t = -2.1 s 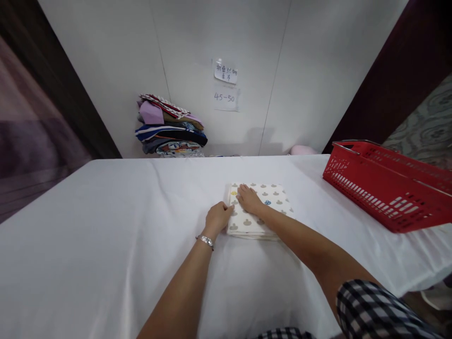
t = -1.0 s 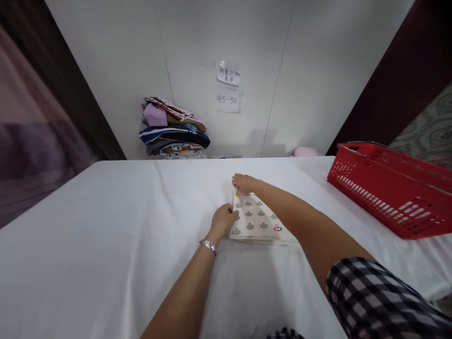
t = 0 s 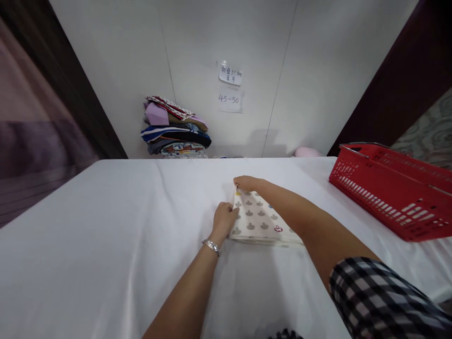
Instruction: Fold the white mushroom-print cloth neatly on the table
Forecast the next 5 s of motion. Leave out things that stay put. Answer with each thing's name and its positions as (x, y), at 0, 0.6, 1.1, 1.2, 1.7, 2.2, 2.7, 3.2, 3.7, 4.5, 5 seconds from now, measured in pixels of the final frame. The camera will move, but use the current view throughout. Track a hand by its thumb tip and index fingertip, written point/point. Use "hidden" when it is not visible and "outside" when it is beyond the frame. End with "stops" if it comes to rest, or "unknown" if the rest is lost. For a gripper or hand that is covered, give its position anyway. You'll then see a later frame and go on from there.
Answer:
right hand: (240, 187)/(236, 188) (237, 189)/(230, 184) (237, 187)/(234, 185) (236, 188)/(234, 186) (235, 187)/(230, 185) (240, 195)/(235, 198) (236, 190)/(234, 194) (234, 195)/(231, 196) (234, 193)/(230, 185) (227, 213)/(221, 206) (286, 227)/(285, 212)

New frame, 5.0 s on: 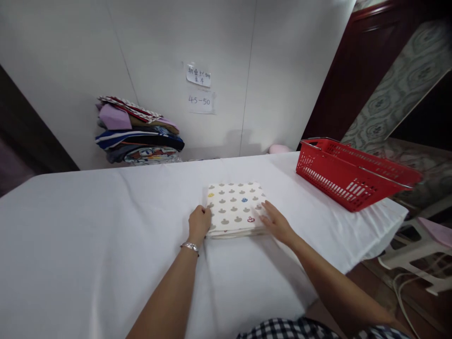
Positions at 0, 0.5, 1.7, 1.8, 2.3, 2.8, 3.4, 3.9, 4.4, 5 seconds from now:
white mushroom-print cloth: (237, 207) (237, 208) (243, 218) stops
left hand: (207, 209)/(207, 215) (206, 214)/(206, 220) (207, 212)/(205, 219) (204, 213)/(204, 218) (215, 209)/(210, 199) (220, 207)/(213, 198) (241, 254)/(240, 236) (235, 250)/(237, 235) (237, 250)/(238, 236) (239, 241)/(235, 237)
right hand: (260, 218)/(259, 205) (262, 212)/(262, 197) (212, 277)/(206, 254) (213, 279)/(205, 256) (215, 279)/(205, 259) (220, 299)/(207, 292) (283, 230)/(277, 216) (281, 226)/(274, 218) (280, 229)/(273, 220) (278, 227)/(270, 222)

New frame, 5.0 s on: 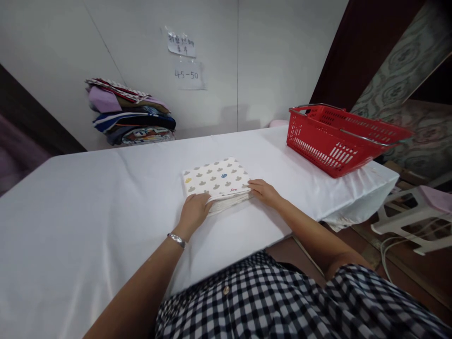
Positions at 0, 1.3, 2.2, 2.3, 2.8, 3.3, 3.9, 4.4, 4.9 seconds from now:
left hand: (213, 201)/(212, 199) (247, 191)/(246, 188) (244, 189)/(246, 187) (242, 189)/(246, 187) (241, 188)/(248, 182) (246, 189)/(253, 188) (250, 188)/(251, 188) (250, 187)/(252, 186) (246, 189)/(251, 189)
right hand: (251, 191)/(246, 188) (256, 191)/(256, 188) (254, 195)/(249, 190) (254, 194)/(249, 191) (255, 191)/(248, 186) (257, 190)/(251, 187) stops

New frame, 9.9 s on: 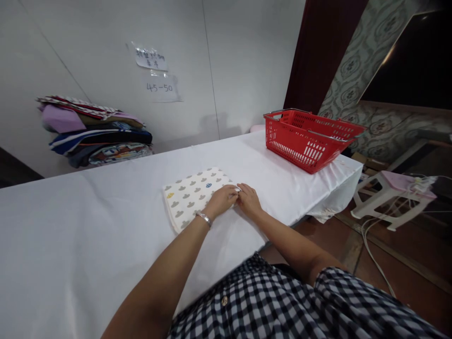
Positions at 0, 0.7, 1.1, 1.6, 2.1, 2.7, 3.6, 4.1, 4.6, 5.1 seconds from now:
left hand: (235, 194)/(239, 195) (224, 192)/(221, 183) (221, 192)/(219, 184) (214, 213)/(217, 202) (214, 212)/(216, 204) (209, 214)/(212, 204) (204, 215)/(209, 207) (202, 215)/(206, 208) (203, 220)/(210, 216) (210, 217)/(212, 214)
right hand: (239, 198)/(235, 195) (241, 201)/(239, 202) (243, 202)/(240, 201) (237, 202)/(235, 201) (238, 201)/(237, 202) (233, 202)/(232, 205) (229, 203)/(228, 205) (227, 208)/(224, 209) (222, 208)/(221, 210) (222, 210)/(219, 211)

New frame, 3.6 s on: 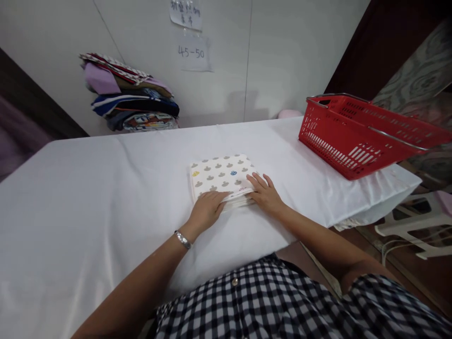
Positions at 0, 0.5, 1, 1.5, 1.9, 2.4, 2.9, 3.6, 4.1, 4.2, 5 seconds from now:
left hand: (225, 202)/(230, 195) (223, 202)/(227, 194) (223, 207)/(230, 204) (230, 205)/(231, 202) (232, 207)/(232, 205) (237, 199)/(238, 191) (249, 197)/(253, 188) (201, 218)/(200, 202) (202, 196)/(196, 204) (200, 194)/(195, 202) (196, 169)/(192, 173)
right hand: (250, 194)/(248, 196) (247, 198)/(244, 199) (242, 197)/(240, 198) (242, 199)/(238, 199) (243, 203)/(238, 201) (260, 201)/(254, 196) (268, 197)/(263, 189) (251, 205)/(246, 193) (245, 208)/(238, 195) (245, 207)/(239, 194) (237, 215)/(226, 205)

